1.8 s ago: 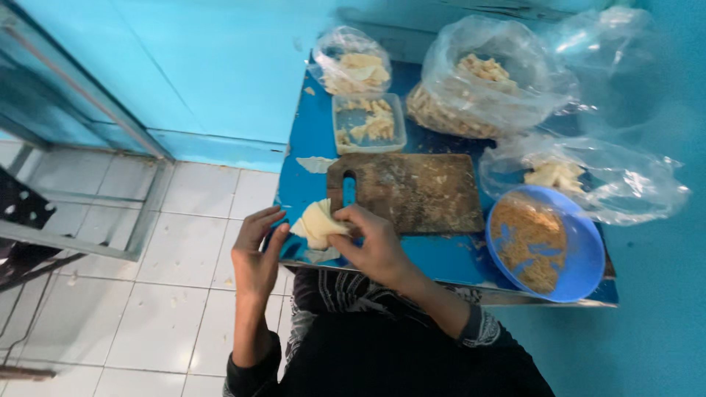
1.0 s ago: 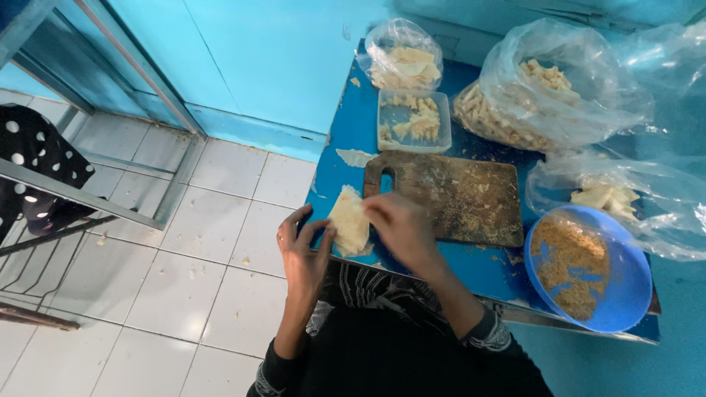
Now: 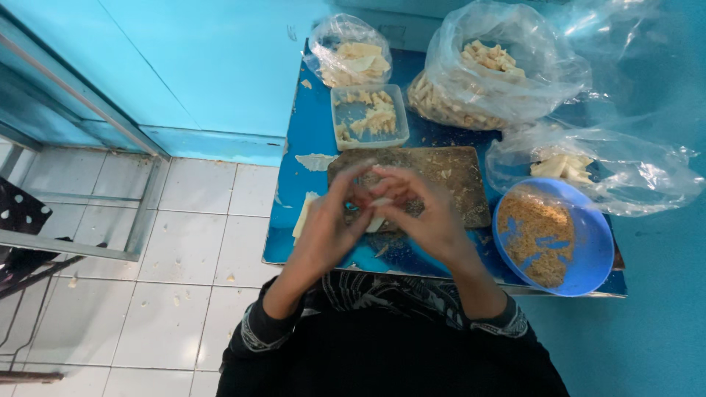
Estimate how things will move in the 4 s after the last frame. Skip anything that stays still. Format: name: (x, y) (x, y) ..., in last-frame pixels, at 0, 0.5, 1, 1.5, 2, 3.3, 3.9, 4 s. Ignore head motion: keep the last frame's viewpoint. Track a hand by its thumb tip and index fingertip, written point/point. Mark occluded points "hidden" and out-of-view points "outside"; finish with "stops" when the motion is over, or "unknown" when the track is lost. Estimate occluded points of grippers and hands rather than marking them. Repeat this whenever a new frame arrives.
thin pale pastry wrapper: (377, 215) (377, 214) (393, 204) stops
left hand: (374, 211)/(365, 161) (364, 213)/(360, 173) (371, 209)/(375, 195) (372, 236)/(379, 213) (370, 239)/(378, 216) (366, 227)/(371, 214) (364, 216)/(352, 213) (365, 213)/(355, 213)
right hand: (378, 211)/(379, 172) (387, 206)/(386, 184) (414, 182)/(413, 164) (368, 152)/(369, 143) (367, 150)/(369, 142) (531, 259)/(534, 223) (510, 226)/(521, 207) (455, 215)/(461, 193)

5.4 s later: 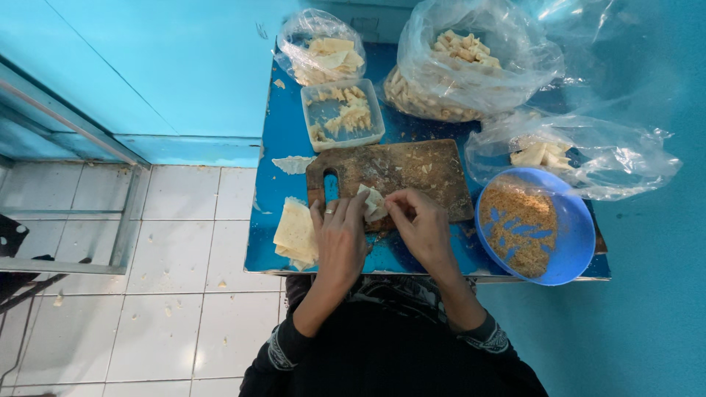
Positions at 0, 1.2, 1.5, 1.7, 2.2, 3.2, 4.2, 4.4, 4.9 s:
stack of pale pastry wrappers: (296, 233) (296, 233) (296, 233) (296, 233) (296, 233) hidden (294, 235) (314, 202) (319, 203)
thin pale pastry wrapper: (372, 204) (365, 192) (364, 196) (366, 194) (365, 194) (358, 198) hidden hidden hidden
left hand: (360, 214)/(364, 194) (361, 203)/(354, 194) (358, 210)/(355, 204) (357, 201)/(354, 192) (353, 204)/(351, 198) (319, 200)/(308, 197) (251, 229)/(251, 221) (266, 225)/(263, 209) (308, 218)/(292, 188)
right hand: (389, 203)/(391, 200) (373, 203)/(380, 196) (375, 210)/(376, 200) (377, 204)/(378, 197) (377, 203)/(379, 195) (361, 202)/(366, 195) (300, 219)/(298, 207) (331, 195)/(320, 188) (336, 204)/(325, 194)

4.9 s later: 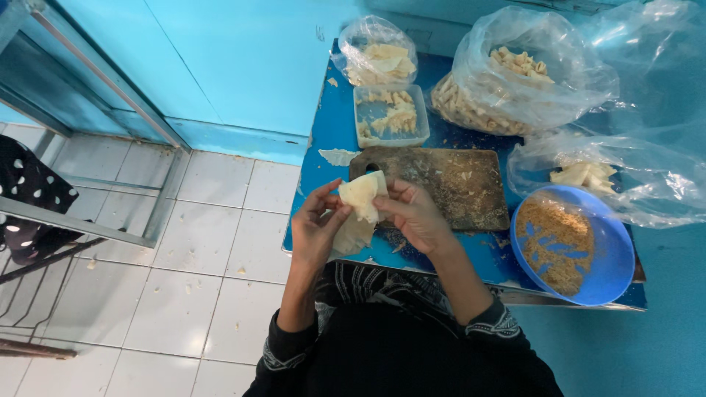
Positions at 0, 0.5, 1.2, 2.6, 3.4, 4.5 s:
stack of pale pastry wrappers: (363, 195) (359, 205) (377, 213) (375, 220) (350, 222) (334, 219)
thin pale pastry wrapper: hidden hidden hidden hidden (432, 191) (392, 218)
left hand: (351, 207)/(339, 178) (349, 213)/(335, 186) (370, 223)/(363, 207) (360, 219)/(360, 203) (338, 212)/(329, 197) (387, 216)/(388, 218)
right hand: (379, 198)/(368, 187) (376, 204)/(374, 180) (395, 218)/(393, 210) (390, 215)/(385, 206) (446, 197)/(445, 191) (409, 214)/(404, 208)

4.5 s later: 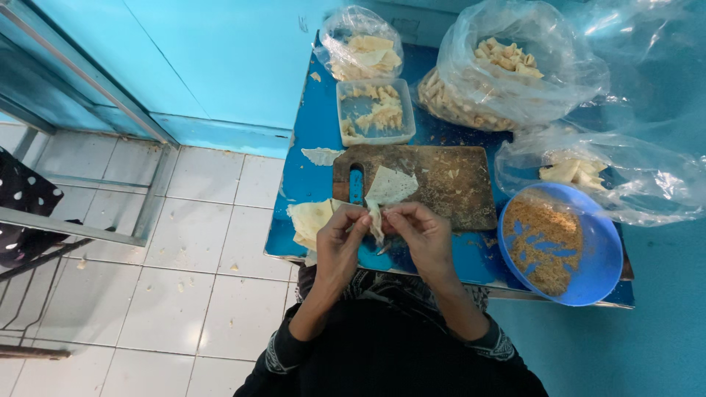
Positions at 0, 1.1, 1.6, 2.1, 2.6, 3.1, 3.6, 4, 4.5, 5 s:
stack of pale pastry wrappers: (314, 223) (329, 223) (312, 226) stops
thin pale pastry wrapper: (375, 219) (387, 194) (391, 189) stops
left hand: (370, 219)/(371, 220) (316, 220)/(307, 225) (395, 221)/(386, 201) (398, 217)/(391, 199) (398, 217)/(391, 198) (398, 219)/(389, 198) (394, 221)/(390, 200) (393, 216)/(388, 204) (371, 215)/(362, 211) (373, 209)/(364, 210)
right hand: (392, 216)/(388, 209) (384, 215)/(384, 202) (376, 147)/(375, 125) (370, 148)/(375, 140) (367, 148)/(369, 138) (400, 198)/(384, 180) (424, 182)/(386, 156) (549, 250)/(548, 211) (521, 270)/(516, 231) (507, 229)/(518, 211)

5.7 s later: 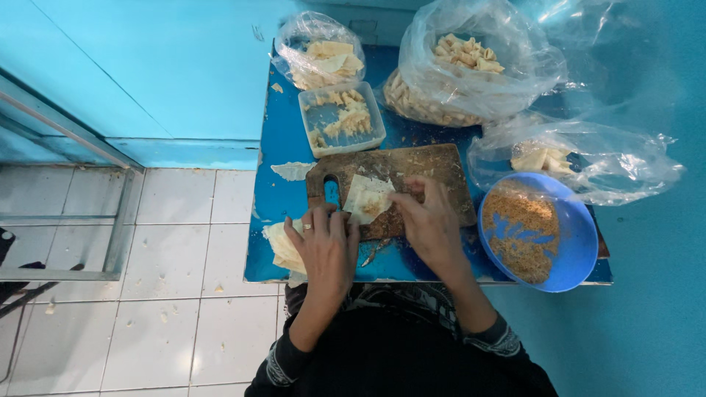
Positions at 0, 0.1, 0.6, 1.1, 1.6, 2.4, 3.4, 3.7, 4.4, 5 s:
thin pale pastry wrapper: (368, 200) (368, 200) (369, 197) (369, 194) (366, 196) (368, 194) (365, 189) (360, 189) stops
left hand: (354, 222)/(345, 222) (354, 221)/(347, 221) (364, 218)/(361, 216) (372, 210)/(366, 200) (370, 211)/(363, 202) (370, 211)/(363, 208) (364, 207)/(357, 206) (365, 209)/(361, 206) (356, 213)/(352, 207) (361, 204)/(357, 203)
right hand: (400, 205)/(393, 193) (396, 204)/(393, 194) (388, 206)/(389, 190) (388, 206)/(390, 194) (387, 205)/(384, 197) (386, 203)/(393, 199) (373, 204)/(380, 200) (370, 206)/(374, 195) (370, 203)/(377, 198) (367, 203)/(375, 190)

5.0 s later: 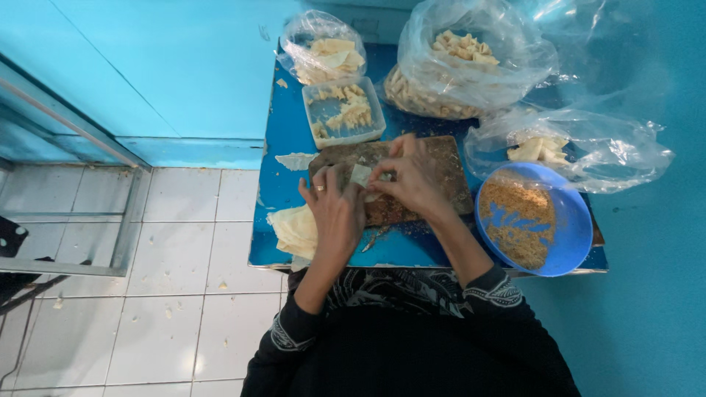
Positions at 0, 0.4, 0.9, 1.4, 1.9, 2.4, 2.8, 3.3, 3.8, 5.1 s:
thin pale pastry wrapper: (361, 175) (362, 175) (360, 175) (363, 173) (398, 116) hidden hidden hidden hidden hidden
left hand: (362, 191)/(358, 190) (359, 188)/(357, 189) (352, 198)/(338, 191) (353, 194)/(340, 192) (353, 193)/(340, 191) (359, 193)/(353, 193) (355, 197)/(346, 180) (350, 202)/(344, 185) (352, 197)/(345, 180) (367, 190)/(363, 183)
right hand: (368, 191)/(376, 179) (370, 188)/(373, 177) (360, 155)/(368, 150) (373, 165)/(375, 158) (411, 124)/(413, 114) (514, 195)/(503, 172) (502, 252)/(493, 221) (520, 252)/(518, 229) (424, 195)/(427, 182) (378, 182)/(380, 174)

